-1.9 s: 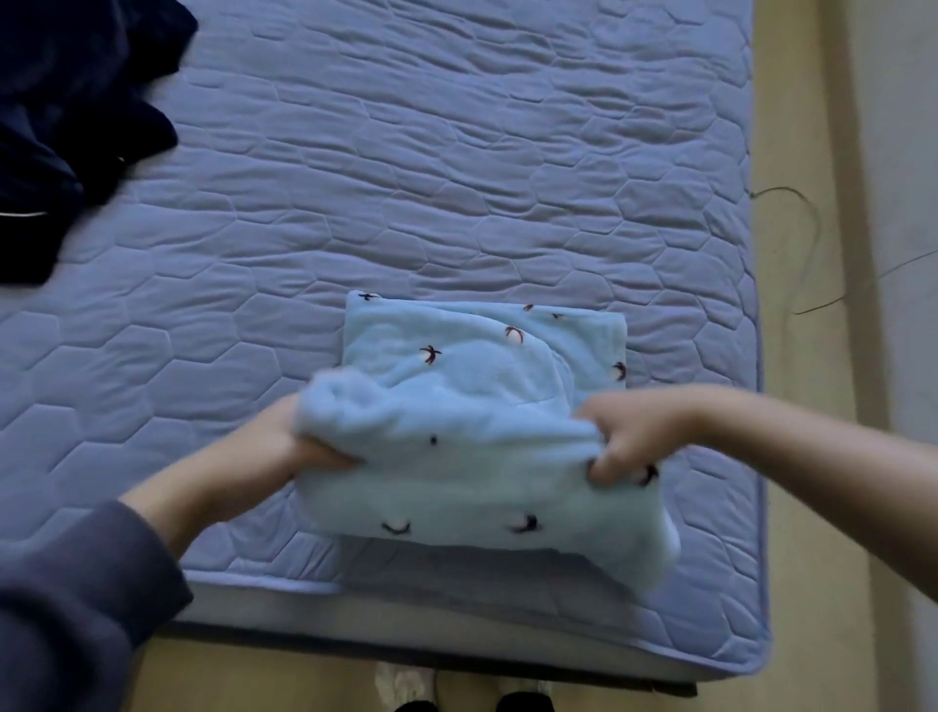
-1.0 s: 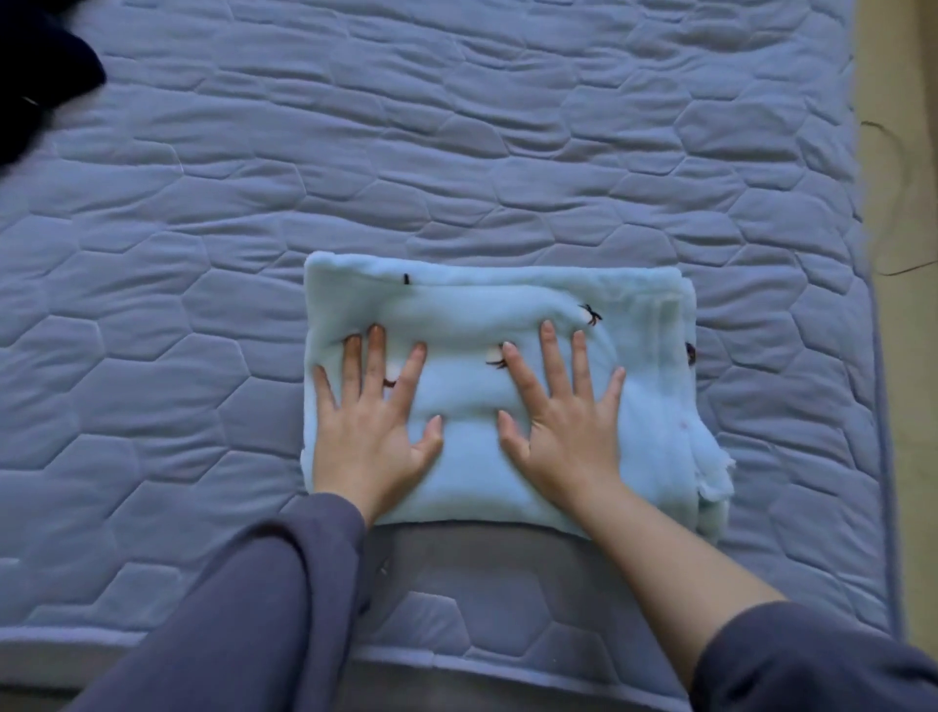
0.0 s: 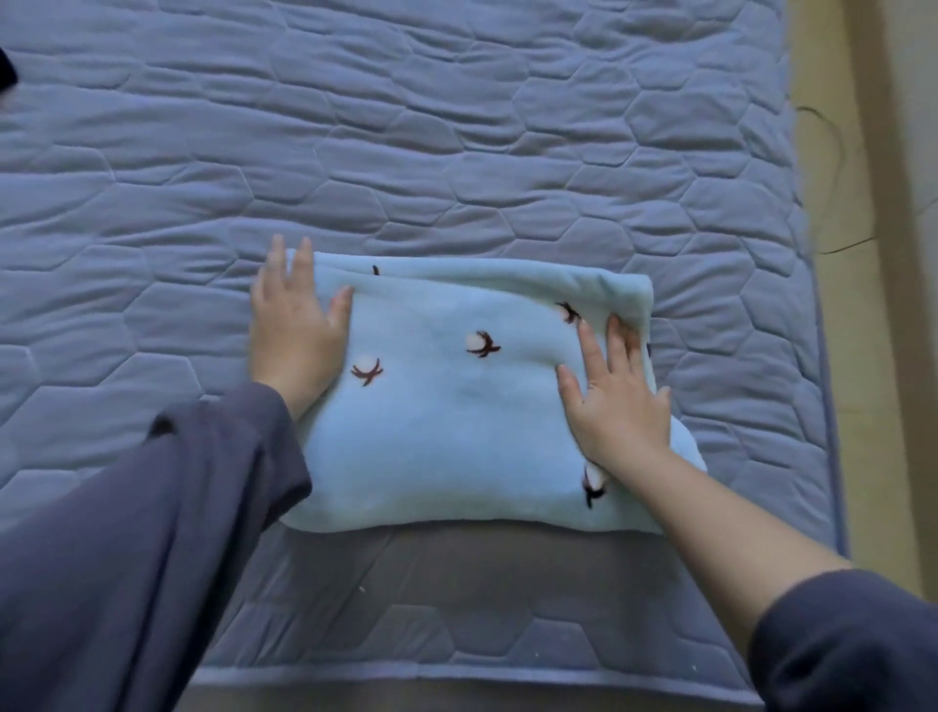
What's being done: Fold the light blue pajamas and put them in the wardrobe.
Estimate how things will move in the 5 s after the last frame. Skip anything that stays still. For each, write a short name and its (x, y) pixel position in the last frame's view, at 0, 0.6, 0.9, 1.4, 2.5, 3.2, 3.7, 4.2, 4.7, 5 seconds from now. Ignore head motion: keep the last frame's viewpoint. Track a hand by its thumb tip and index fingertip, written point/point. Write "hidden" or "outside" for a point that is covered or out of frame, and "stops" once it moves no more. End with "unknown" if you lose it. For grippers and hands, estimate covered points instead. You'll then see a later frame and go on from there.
light blue patterned pajamas: (476, 396) (495, 474) hidden hidden hidden hidden hidden hidden hidden hidden
left hand: (347, 288)/(302, 240) (322, 458)/(345, 465) unknown
right hand: (561, 367)/(583, 322) (679, 463)/(649, 470) unknown

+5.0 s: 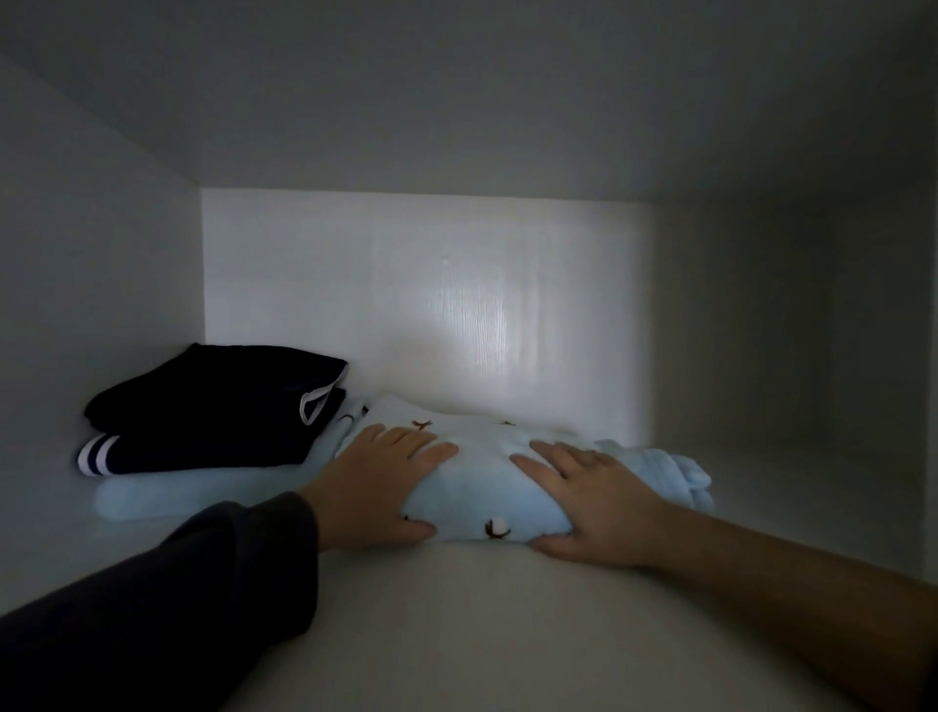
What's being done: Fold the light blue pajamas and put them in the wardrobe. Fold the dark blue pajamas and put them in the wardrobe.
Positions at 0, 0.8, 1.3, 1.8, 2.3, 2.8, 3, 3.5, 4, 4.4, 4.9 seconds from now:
light blue patterned pajamas: (506, 473) (484, 442) (489, 465) hidden hidden hidden hidden hidden hidden hidden hidden
left hand: (434, 535)/(450, 448) (415, 515)/(423, 438) (678, 622)/(644, 600) unknown
right hand: (528, 538)/(515, 452) (520, 480)/(511, 430) (827, 702)/(753, 594) unknown

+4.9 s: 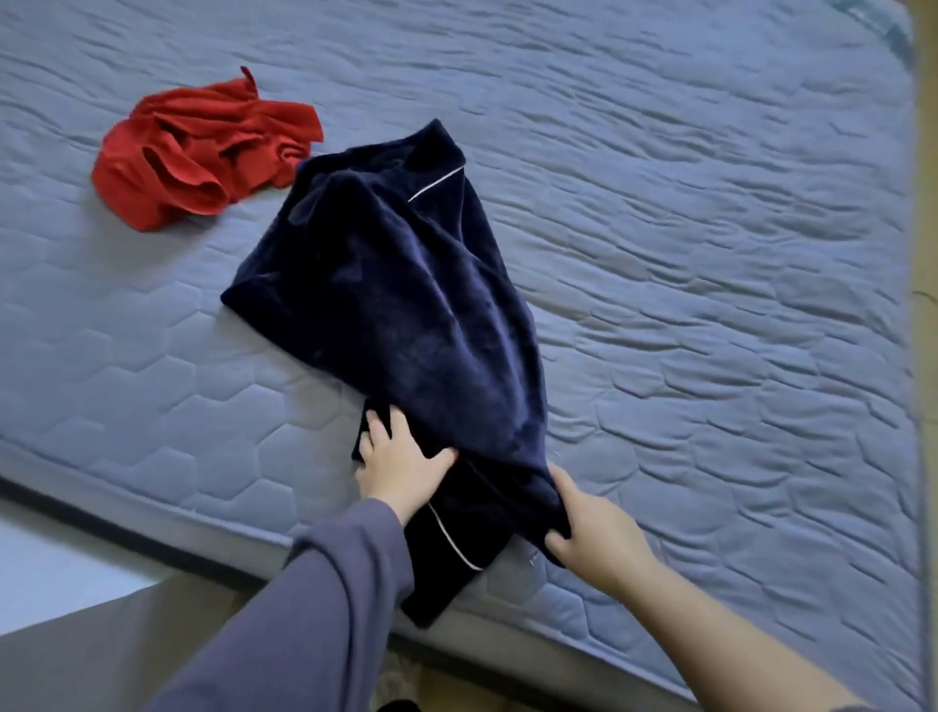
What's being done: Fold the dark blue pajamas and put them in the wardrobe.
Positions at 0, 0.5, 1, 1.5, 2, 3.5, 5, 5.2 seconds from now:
dark blue pajama top: (418, 330) (438, 299) (578, 404) (576, 399) (534, 372) (666, 351) hidden hidden
left hand: (453, 444)/(391, 400) (526, 320)/(497, 360) (542, 254)/(556, 243) (430, 273)/(435, 201) (558, 396)/(486, 353) (457, 195)/(481, 145) unknown
right hand: (551, 525)/(540, 462) (545, 476)/(577, 372) (700, 324)/(684, 322) (761, 414)/(761, 351) (567, 485)/(561, 417) outside unknown

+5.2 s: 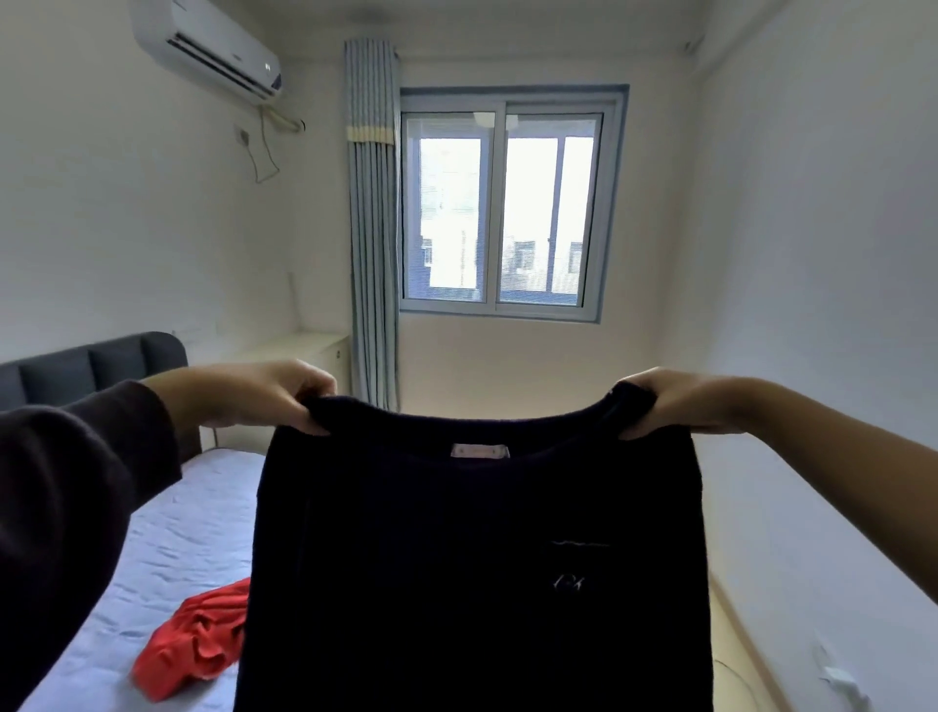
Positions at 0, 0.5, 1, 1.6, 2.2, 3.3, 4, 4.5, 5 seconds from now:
dark blue pajama top: (476, 575) (472, 578) (468, 555) (446, 686) outside outside outside outside outside
left hand: (328, 435)/(311, 420) (353, 381)/(349, 407) (345, 384)/(339, 400) (397, 644)/(393, 626) outside outside outside outside outside
right hand: (625, 443)/(615, 432) (622, 435)/(613, 426) (602, 396)/(600, 407) (504, 652)/(502, 631) outside outside outside outside outside/(318, 711)

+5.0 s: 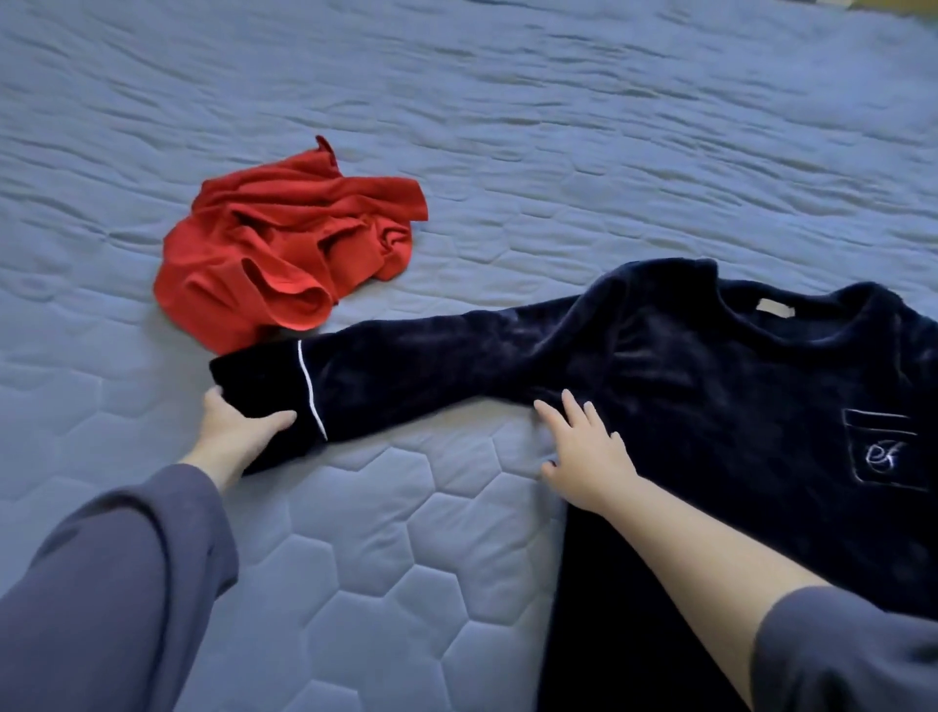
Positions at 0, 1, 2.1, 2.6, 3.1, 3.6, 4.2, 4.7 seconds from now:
dark blue pajama top: (740, 492) (687, 425) (674, 379) (612, 365) (576, 366) (701, 375) (856, 560) (823, 572)
left hand: (293, 412)/(230, 392) (279, 314)/(249, 303) (270, 273)/(242, 296) (181, 247)/(171, 267) (240, 299)/(228, 315) (281, 233)/(271, 224) (812, 415)/(835, 426) (639, 515)/(650, 521)
right hand: (549, 459)/(537, 398) (495, 417)/(499, 363) (492, 411)/(500, 355) (477, 296)/(495, 308) (453, 276)/(460, 279) (546, 322)/(568, 278) (893, 460)/(910, 457) outside

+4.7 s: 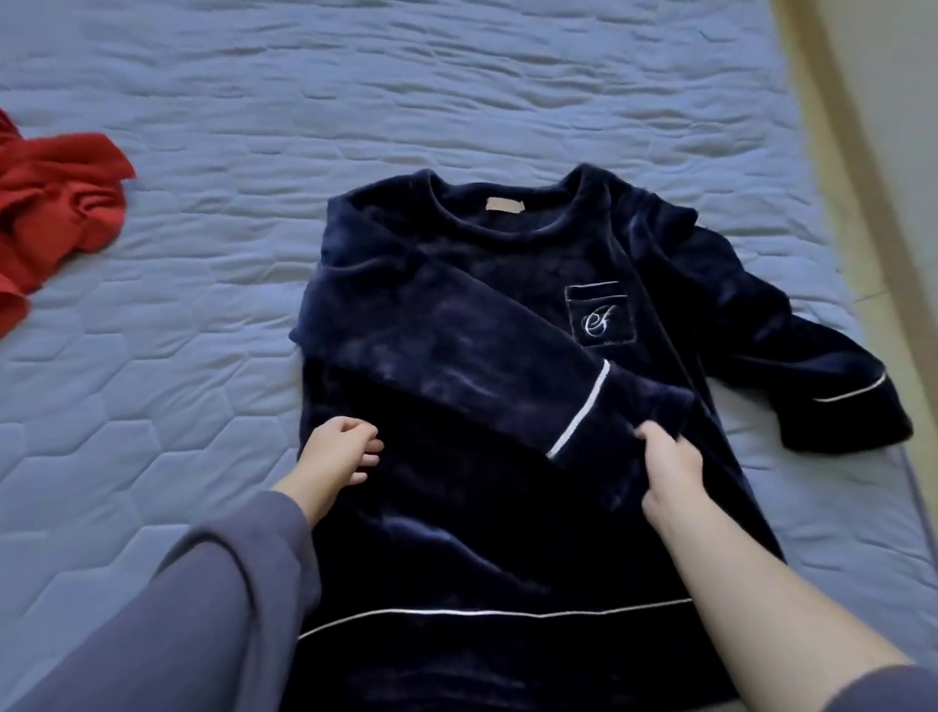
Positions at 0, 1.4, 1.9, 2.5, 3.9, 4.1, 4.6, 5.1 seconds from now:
dark blue pajama top: (513, 433) (541, 432) (658, 405) (644, 323) (709, 278) (719, 265) (700, 194) (703, 253)
left hand: (369, 426)/(376, 429) (704, 539)/(712, 524) (835, 480)/(833, 473) (767, 298)/(776, 303) (781, 272)/(740, 249) (775, 282)/(735, 251) (718, 201)/(721, 199) (749, 247)/(701, 232)
right hand: (629, 432)/(627, 419) (793, 512)/(789, 500) outside (813, 215)/(819, 218) (918, 211)/(918, 208) outside outside outside/(936, 270)

